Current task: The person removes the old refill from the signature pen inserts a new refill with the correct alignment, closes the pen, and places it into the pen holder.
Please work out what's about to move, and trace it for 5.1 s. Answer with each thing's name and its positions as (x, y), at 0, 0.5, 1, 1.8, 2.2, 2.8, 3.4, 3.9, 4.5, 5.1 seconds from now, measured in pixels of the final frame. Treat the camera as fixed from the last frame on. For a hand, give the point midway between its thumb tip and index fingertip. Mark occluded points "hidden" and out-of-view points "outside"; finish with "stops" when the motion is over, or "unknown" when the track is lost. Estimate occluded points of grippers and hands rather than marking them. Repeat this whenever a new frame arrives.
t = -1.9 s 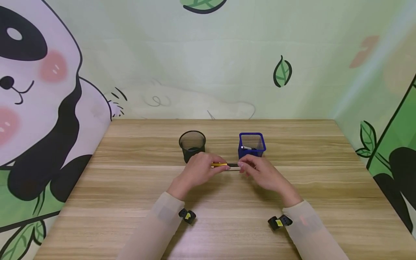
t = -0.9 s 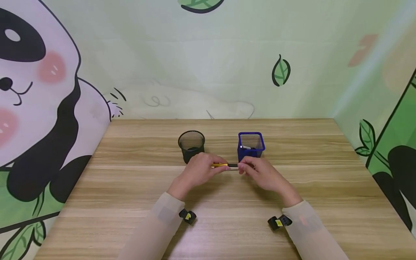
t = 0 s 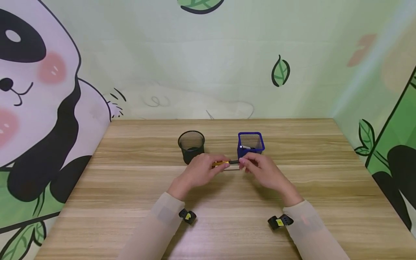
yellow and black pen: (227, 162) (228, 162) (230, 162) (233, 161) (236, 157) (239, 143) (243, 134) (249, 130) (252, 133) (254, 137)
left hand: (226, 162) (226, 163) (223, 162) (227, 160) (228, 156) (234, 137) (240, 135) (244, 131) (248, 128) (248, 128)
right hand: (235, 161) (232, 160) (235, 159) (231, 161) (234, 158) (239, 148) (242, 139) (245, 134) (247, 132) (248, 131)

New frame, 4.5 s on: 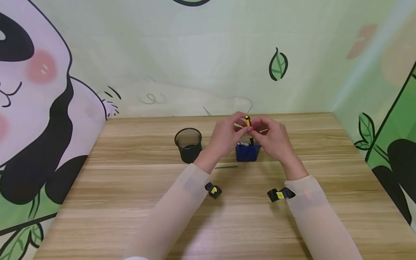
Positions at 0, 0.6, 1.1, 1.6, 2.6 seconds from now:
yellow and black pen: (250, 129) (252, 134) (252, 140) stops
left hand: (245, 125) (246, 125) (247, 130) (248, 133) (247, 127)

